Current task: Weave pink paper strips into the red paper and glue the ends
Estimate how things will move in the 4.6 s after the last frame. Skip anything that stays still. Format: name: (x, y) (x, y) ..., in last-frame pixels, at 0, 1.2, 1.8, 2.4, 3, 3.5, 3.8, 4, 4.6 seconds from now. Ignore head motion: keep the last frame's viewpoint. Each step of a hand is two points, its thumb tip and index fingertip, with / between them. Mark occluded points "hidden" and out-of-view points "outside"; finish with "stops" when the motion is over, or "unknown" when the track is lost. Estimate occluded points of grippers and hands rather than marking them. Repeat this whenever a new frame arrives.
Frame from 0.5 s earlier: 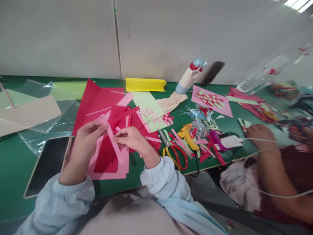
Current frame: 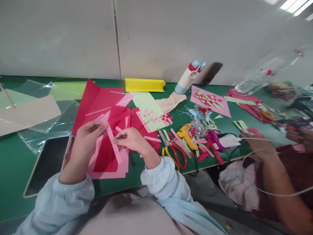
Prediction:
long pink paper strip: (115, 144) (113, 142) (113, 141) (112, 140) (111, 140) (114, 142) (122, 143) (122, 142) (128, 139)
red paper strip: (124, 114) (124, 118) (123, 117) (121, 116) (121, 116) (124, 119) (126, 119) (127, 121) (130, 120)
left hand: (108, 125)/(104, 125) (109, 126)/(105, 126) (107, 126)/(104, 126) (106, 125)/(103, 125) (105, 124)/(102, 125) (110, 126)/(107, 126) (113, 129)/(112, 128) stops
right hand: (113, 142)/(113, 143) (129, 131)/(130, 134) (127, 143)/(132, 136) (132, 141)/(130, 135) (132, 142)/(129, 136) (124, 137)/(126, 137) (114, 133)/(117, 136) (116, 131)/(119, 136) (125, 128)/(125, 133)

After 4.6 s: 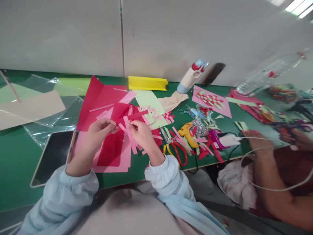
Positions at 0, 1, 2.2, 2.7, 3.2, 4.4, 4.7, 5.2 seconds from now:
long pink paper strip: (131, 135) (147, 129) (128, 144) (118, 135) (121, 130) (105, 117) stops
red paper strip: (133, 117) (118, 128) (134, 146) hidden hidden hidden hidden hidden
left hand: (116, 124)/(114, 125) (101, 128)/(100, 130) (121, 129)/(120, 129) (112, 122)/(110, 124) (113, 123)/(111, 123) (91, 117)/(87, 118) (91, 117)/(86, 119) (91, 117)/(85, 120)
right hand: (128, 124)/(128, 130) (144, 117)/(144, 122) (120, 130)/(122, 134) (125, 136)/(129, 132) (131, 134)/(128, 133) (137, 123)/(139, 122) (135, 123)/(137, 122) (133, 124)/(135, 122)

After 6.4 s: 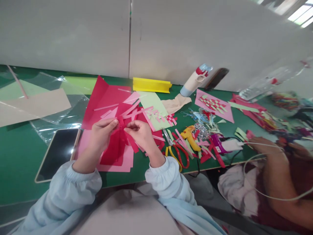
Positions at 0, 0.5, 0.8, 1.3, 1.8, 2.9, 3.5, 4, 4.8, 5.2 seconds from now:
long pink paper strip: (130, 110) (138, 120) (144, 120) (144, 119) (141, 116) (129, 115) (129, 115) (128, 112) (105, 114) (101, 115)
red paper strip: (130, 138) (125, 139) (124, 138) (128, 139) (126, 140) (119, 137) (119, 137) (119, 136) (99, 143) (96, 145)
left hand: (119, 121)/(117, 121) (121, 122)/(119, 122) (122, 124)/(116, 118) (122, 124)/(121, 123) (121, 124)/(120, 125) (115, 120)/(112, 121) (115, 120)/(112, 122) (112, 120)/(109, 120) (86, 126)/(81, 127) (84, 127)/(79, 128)
right hand: (123, 128)/(126, 128) (125, 120)/(125, 119) (130, 117)/(132, 117) (130, 117)/(131, 118) (130, 117)/(131, 119) (135, 134)/(132, 132) (132, 137)/(130, 135) (163, 141)/(160, 140) (137, 112)/(139, 114) (137, 113)/(136, 106)

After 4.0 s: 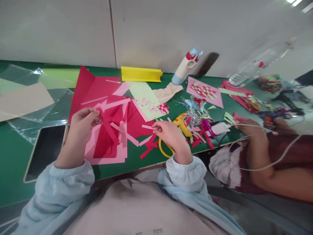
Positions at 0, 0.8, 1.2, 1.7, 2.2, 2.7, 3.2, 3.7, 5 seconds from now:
long pink paper strip: (116, 104) (91, 107) (86, 108) (95, 107) (110, 101) (105, 100) (114, 112) (115, 112) (116, 115)
red paper strip: (110, 129) (89, 138) (86, 139) (94, 135) (103, 130) (94, 135) (94, 140) (95, 140) (93, 143)
red paper strip: hidden hidden (126, 116) (128, 118) (128, 131) (134, 115) (137, 114) (139, 114) (136, 117)
left hand: (101, 112)/(97, 113) (71, 121)/(65, 122) (69, 122)/(63, 123) (78, 118)/(73, 119) (92, 112)/(88, 113) (86, 114)/(82, 113) (93, 118)/(87, 117) (92, 119)/(88, 118) (91, 121)/(89, 120)
right hand: (156, 131)/(152, 130) (128, 103)/(130, 106) (128, 104)/(127, 98) (127, 114)/(121, 112) (121, 118)/(116, 108) (132, 108)/(132, 106) (135, 104)/(136, 102) (137, 104)/(137, 102) (135, 106)/(134, 104)

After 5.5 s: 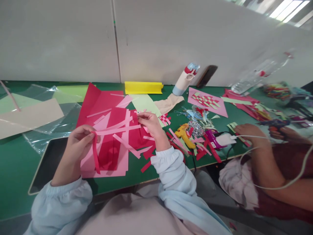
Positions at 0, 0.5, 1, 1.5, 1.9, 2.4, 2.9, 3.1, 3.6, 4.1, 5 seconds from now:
long pink paper strip: (118, 130) (121, 123) (123, 120) (124, 118) (122, 118) (119, 119) (120, 119) (119, 120) (121, 121) stops
red paper strip: (96, 154) (104, 148) (112, 144) (111, 144) (109, 145) (111, 143) (111, 144) (111, 144) (111, 146) (110, 146) (108, 146)
red paper strip: (136, 131) (132, 133) (119, 140) (118, 141) (115, 141) (116, 142) (118, 144) (117, 144) (116, 144) stops
left hand: (95, 134)/(92, 133) (99, 132)/(95, 131) (103, 131)/(101, 130) (104, 131)/(102, 131) (102, 130)/(102, 131) (103, 130)/(102, 132) (104, 130)/(103, 130) (104, 130)/(102, 131) (106, 130)/(104, 130) (106, 130)/(105, 130) (104, 130)/(103, 131)
right hand: (135, 118)/(135, 116) (130, 124)/(130, 123) (115, 129)/(114, 128) (112, 128)/(112, 127) (112, 129)/(111, 128) (107, 130)/(108, 130) (108, 131)/(109, 132) (107, 131)/(108, 133) (108, 127)/(110, 128) (107, 128)/(109, 128) (104, 136)/(107, 135)

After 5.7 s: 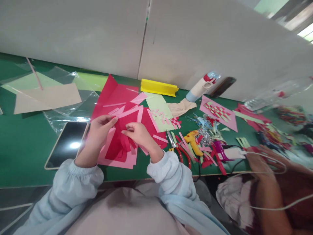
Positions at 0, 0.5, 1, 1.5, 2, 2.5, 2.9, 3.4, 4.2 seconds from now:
long pink paper strip: (129, 113) (127, 108) (127, 107) (127, 106) (126, 105) (127, 105) (126, 105) (126, 105) (122, 106)
red paper strip: (121, 136) (120, 133) (120, 133) (120, 134) (120, 134) (120, 134) (120, 134) (119, 134) (110, 134)
red paper strip: (127, 137) (125, 132) (124, 130) (124, 131) (124, 131) (124, 130) (124, 130) (124, 130) (116, 129)
left hand: (117, 119)/(116, 119) (114, 115)/(111, 116) (114, 115)/(110, 116) (114, 116)/(110, 115) (113, 115)/(109, 115) (113, 115)/(109, 115) (113, 115)/(110, 115) (112, 115)/(108, 115) (105, 114)/(103, 115)
right hand: (120, 131)/(122, 129) (125, 129)/(124, 124) (126, 130)/(127, 123) (124, 128)/(123, 127) (123, 133)/(125, 128) (123, 131)/(123, 131) (122, 132)/(124, 128) (123, 133)/(124, 135) (127, 132)/(124, 130)

